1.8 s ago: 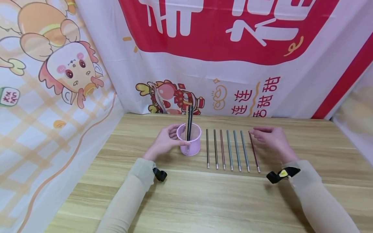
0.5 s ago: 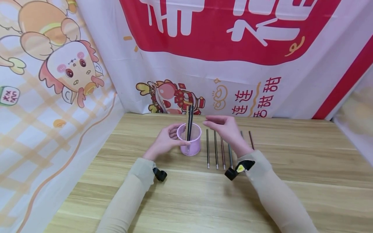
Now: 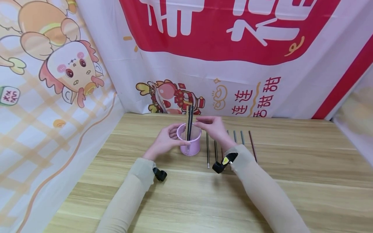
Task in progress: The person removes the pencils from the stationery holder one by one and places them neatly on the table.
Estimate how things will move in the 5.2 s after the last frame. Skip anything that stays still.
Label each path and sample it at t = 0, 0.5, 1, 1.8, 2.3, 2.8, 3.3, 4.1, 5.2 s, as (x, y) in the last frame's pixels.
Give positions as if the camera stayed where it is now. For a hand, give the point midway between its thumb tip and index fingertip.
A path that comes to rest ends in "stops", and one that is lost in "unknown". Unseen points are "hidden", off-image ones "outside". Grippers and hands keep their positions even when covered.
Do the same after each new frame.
black pencil: (191, 124) (190, 123) (191, 123) (195, 120) (208, 107) (229, 110) (253, 127) (266, 147) (264, 152)
right hand: (193, 121) (190, 118) (189, 118) (195, 111) (208, 99) (230, 100) (253, 115) (261, 133) (258, 138)

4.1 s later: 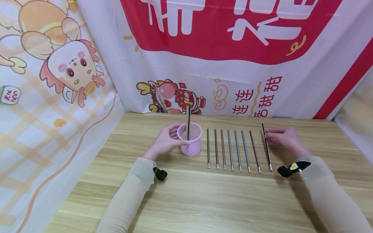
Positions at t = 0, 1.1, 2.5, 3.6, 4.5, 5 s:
right hand: (262, 133) (259, 138) (226, 120) (188, 119) (188, 116) (193, 114)

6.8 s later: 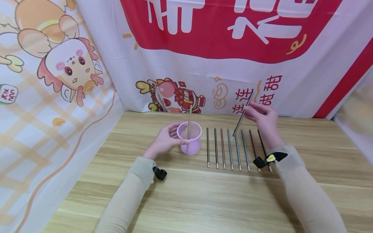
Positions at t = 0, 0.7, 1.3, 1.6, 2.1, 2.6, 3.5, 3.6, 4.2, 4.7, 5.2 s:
black pencil: (243, 115) (266, 125) (278, 135) (280, 144) (278, 150) stops
right hand: (244, 105) (267, 113) (274, 122) (273, 130) (269, 138) (268, 139) (272, 131) (272, 128) (255, 115) (215, 118) (193, 120)

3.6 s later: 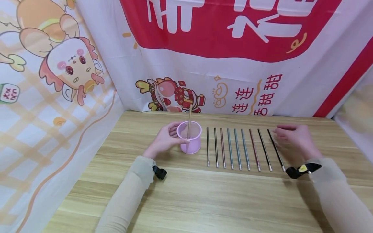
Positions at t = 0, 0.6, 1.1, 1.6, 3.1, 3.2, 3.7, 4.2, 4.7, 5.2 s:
tan wooden pencil: (189, 122) (189, 122) (189, 122) (189, 122) (201, 117) (204, 114) (215, 105) (261, 99) (289, 131) (286, 150)
left hand: (183, 132) (184, 132) (183, 131) (184, 131) (183, 132) (184, 132) (183, 132) (184, 132) (184, 131) (171, 127)
right hand: (272, 127) (255, 114) (215, 117) (192, 120) (201, 104) (204, 103) (217, 94) (262, 89) (284, 116) (277, 138)

